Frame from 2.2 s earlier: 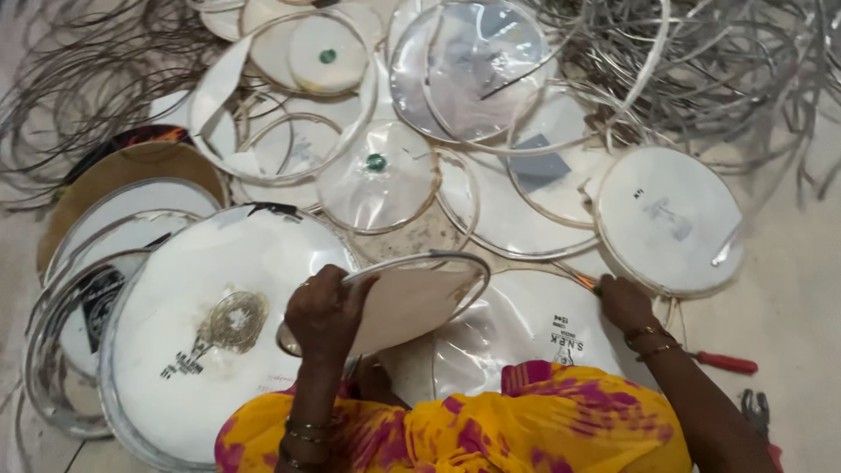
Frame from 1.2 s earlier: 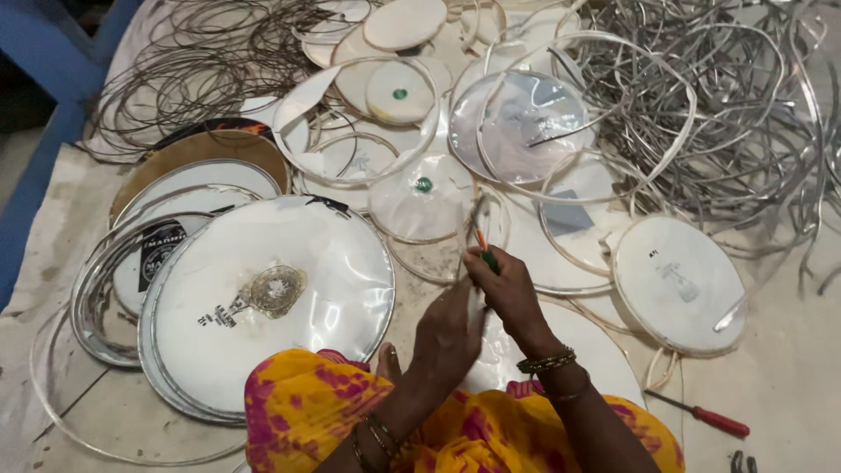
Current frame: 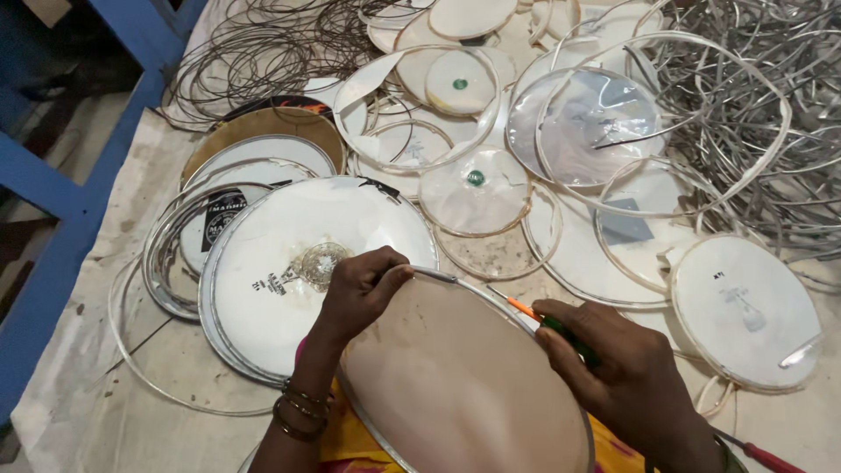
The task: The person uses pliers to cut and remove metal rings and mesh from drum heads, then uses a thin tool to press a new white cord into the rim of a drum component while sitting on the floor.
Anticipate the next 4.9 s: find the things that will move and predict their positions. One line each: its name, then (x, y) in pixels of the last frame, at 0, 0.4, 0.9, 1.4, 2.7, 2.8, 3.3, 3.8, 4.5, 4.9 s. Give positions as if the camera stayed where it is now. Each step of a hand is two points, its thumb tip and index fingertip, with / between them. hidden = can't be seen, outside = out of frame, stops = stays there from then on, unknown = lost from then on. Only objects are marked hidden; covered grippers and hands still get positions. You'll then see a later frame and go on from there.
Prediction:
translucent drum head with metal rim: (460, 381) (457, 383) (414, 406) (375, 412) (480, 381) (471, 381) (487, 395) (487, 399) (475, 382) (482, 387)
green and orange screwdriver: (545, 322) (518, 316) (495, 349) (475, 381) (541, 330) (541, 326) (545, 318) (540, 325) (522, 323) (522, 322)
left hand: (410, 268)/(405, 274) (406, 272)/(400, 278) (354, 333)/(351, 332) (334, 365)/(330, 358) (428, 331)/(411, 326) (424, 325)/(410, 323) (431, 341)/(421, 331) (437, 347)/(422, 340) (431, 322)/(416, 317) (442, 331)/(429, 324)
right hand: (545, 340)/(542, 306) (516, 333)/(508, 302) (503, 374)/(490, 343) (514, 368)/(488, 351) (547, 343)/(550, 336) (549, 354)/(551, 331) (573, 338)/(547, 317) (578, 335)/(535, 318) (567, 345)/(527, 312) (565, 356)/(528, 320)

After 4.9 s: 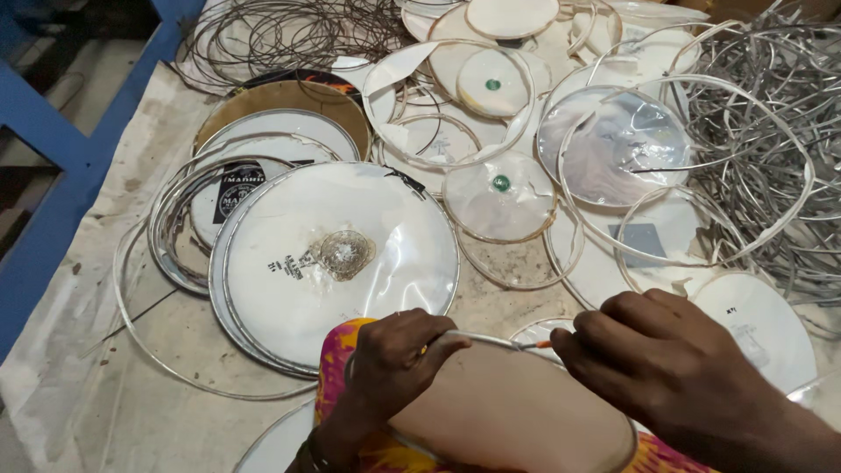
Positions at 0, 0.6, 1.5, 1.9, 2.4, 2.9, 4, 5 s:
translucent drum head with metal rim: (502, 405) (491, 397) (506, 414) (505, 420) (500, 422) (496, 431) (471, 388) (498, 445)
green and orange screwdriver: (555, 344) (558, 343) (575, 353) (565, 363) (531, 358) (490, 367) (473, 319) (482, 384)
left hand: (464, 342)/(450, 334) (461, 320)/(449, 313) (454, 350)/(443, 343) (457, 356)/(444, 348) (441, 352)/(429, 345) (430, 345)/(424, 344) (428, 305)/(421, 310) (427, 383)/(422, 380)
right hand: (596, 383)/(562, 343) (589, 366)/(559, 335) (599, 379)/(578, 347) (601, 391)/(571, 357) (538, 366)/(520, 350) (496, 370)/(485, 386) (471, 338)/(475, 318) (488, 382)/(502, 405)

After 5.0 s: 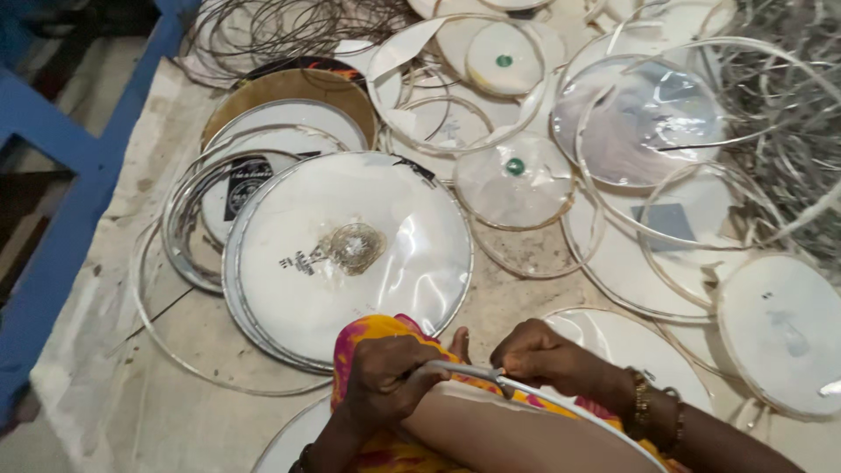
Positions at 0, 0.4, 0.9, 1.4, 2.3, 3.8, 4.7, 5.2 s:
translucent drum head with metal rim: (519, 431) (510, 407) (478, 390) (487, 380) (515, 421) (555, 316) (547, 309) (536, 306)
green and orange screwdriver: (503, 369) (497, 316) (498, 307) (474, 312) (502, 340) (592, 267) (561, 299) (561, 307)
left hand: (446, 369)/(440, 365) (425, 337)/(426, 336) (432, 311)/(428, 312) (424, 306)/(421, 306) (434, 358)/(433, 353) (532, 335)/(534, 315) (518, 338)/(524, 339) (569, 241)/(540, 218)
right hand: (509, 368)/(525, 390) (505, 321)/(512, 320) (500, 317)/(506, 311) (472, 324)/(475, 305) (499, 320)/(527, 346) (584, 278)/(589, 260) (549, 303)/(569, 245) (547, 316)/(559, 266)

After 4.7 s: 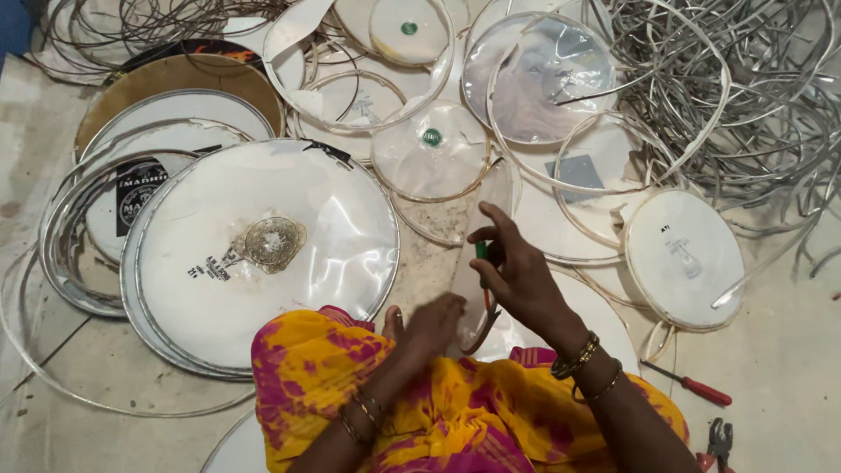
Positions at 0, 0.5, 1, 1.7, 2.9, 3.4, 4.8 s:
translucent drum head with metal rim: (480, 269) (469, 268) (459, 269) (427, 268) (433, 260) (431, 246) (414, 276)
green and orange screwdriver: (482, 260) (483, 268) (490, 264) (479, 283) (590, 335) stops
red-handled pliers: (716, 451) (716, 451) (716, 451) (716, 451) outside outside (476, 388)
left hand: (456, 303)/(462, 302) (490, 200)/(462, 180) (454, 186)/(424, 161) (423, 175)/(409, 153) (417, 197)/(406, 173) (408, 184)/(403, 159) (403, 193)/(378, 164)
right hand: (475, 265)/(486, 204) (474, 279)/(478, 227) (482, 251)/(485, 245) (490, 275)/(491, 273) (715, 432)/(714, 446) outside (489, 377)/(445, 381)

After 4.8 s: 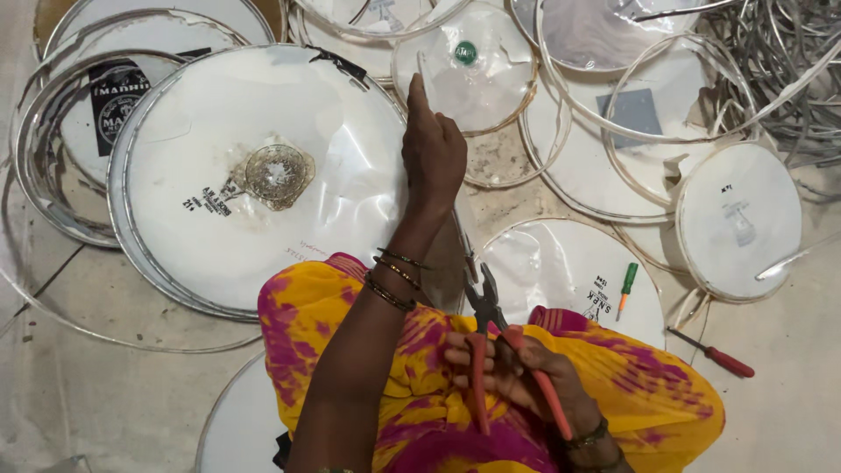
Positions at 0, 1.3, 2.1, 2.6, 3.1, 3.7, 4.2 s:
translucent drum head with metal rim: (444, 217) (457, 195) (481, 183) (448, 172) (442, 165) (425, 158) (432, 149)
red-handled pliers: (501, 344) (473, 336) (484, 311) (458, 329) (449, 328) (460, 325) (453, 294)
left hand: (440, 114)/(412, 73) (482, 145)/(446, 102) (491, 104)/(477, 76) (449, 107)/(419, 65) (440, 92)/(415, 58) (408, 73)/(390, 45) (436, 111)/(392, 78)
right hand: (525, 346)/(471, 339) (481, 340)/(448, 323) (487, 318)/(468, 302) (457, 337)/(426, 290) (449, 343)/(415, 303) (466, 333)/(430, 294) (459, 290)/(429, 270)

